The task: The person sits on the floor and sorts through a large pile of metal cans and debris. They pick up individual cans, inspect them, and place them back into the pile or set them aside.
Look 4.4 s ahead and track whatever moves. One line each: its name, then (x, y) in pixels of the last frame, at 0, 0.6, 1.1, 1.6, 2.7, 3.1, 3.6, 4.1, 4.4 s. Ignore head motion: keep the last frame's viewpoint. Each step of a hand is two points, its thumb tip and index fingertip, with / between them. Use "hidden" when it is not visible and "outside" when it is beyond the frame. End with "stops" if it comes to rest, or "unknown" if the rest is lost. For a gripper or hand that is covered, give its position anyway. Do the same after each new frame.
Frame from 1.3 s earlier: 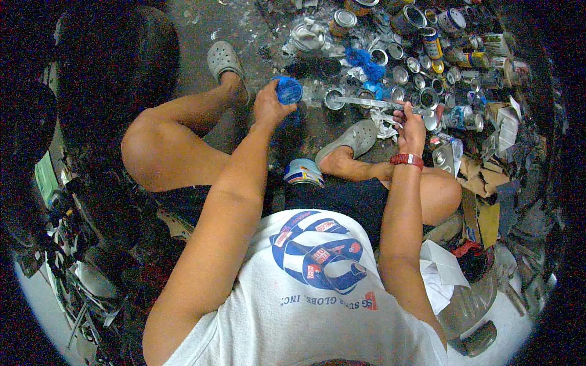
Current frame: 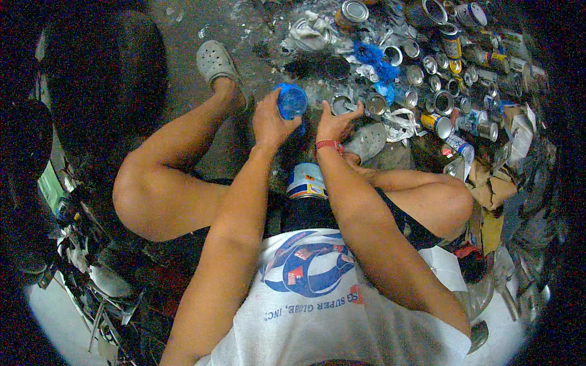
blue mesh strainer cloth: (292, 101) (309, 94) (328, 88) (332, 87) stops
spray gun with metal cup: (292, 104) (303, 103) (317, 103) (319, 105) stops
left hand: (297, 118)/(278, 89) (307, 120)/(291, 87) (320, 121)/(307, 86) (322, 121)/(308, 87) stops
right hand: (325, 102)/(361, 101) (332, 115)/(343, 79) (339, 114)/(326, 80) (334, 100)/(322, 81) (331, 103)/(323, 86) (330, 99)/(321, 84) (328, 103)/(323, 90) (344, 106)/(337, 79) (342, 117)/(347, 77)

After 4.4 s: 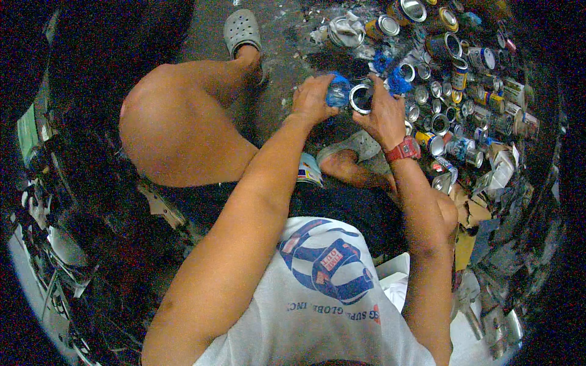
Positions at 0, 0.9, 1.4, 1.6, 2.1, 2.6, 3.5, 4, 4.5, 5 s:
blue mesh strainer cloth: (337, 91) (329, 90) (317, 88) (312, 85) (302, 93) (306, 101) (384, 44) stops
spray gun with metal cup: (336, 95) (335, 93) (329, 94) (327, 93) (312, 97) (310, 106) (299, 95) (294, 94) (332, 58) (363, 40)
left hand: (334, 110)/(332, 75) (330, 109)/(330, 75) (326, 108)/(324, 74) (324, 104)/(324, 71) (318, 107)/(323, 74) (328, 94)/(344, 76) (282, 100)/(282, 85) (289, 102)/(283, 97) (308, 81)/(305, 85) (346, 52)/(339, 47)
right hand: (356, 110)/(372, 74) (350, 101)/(375, 83) (343, 115)/(361, 107) (306, 122)/(309, 113) (282, 117)/(287, 107) (279, 115)/(286, 106) (282, 119)/(288, 104) (325, 147)/(321, 140) (445, 132)/(454, 121) (422, 151)/(433, 134)

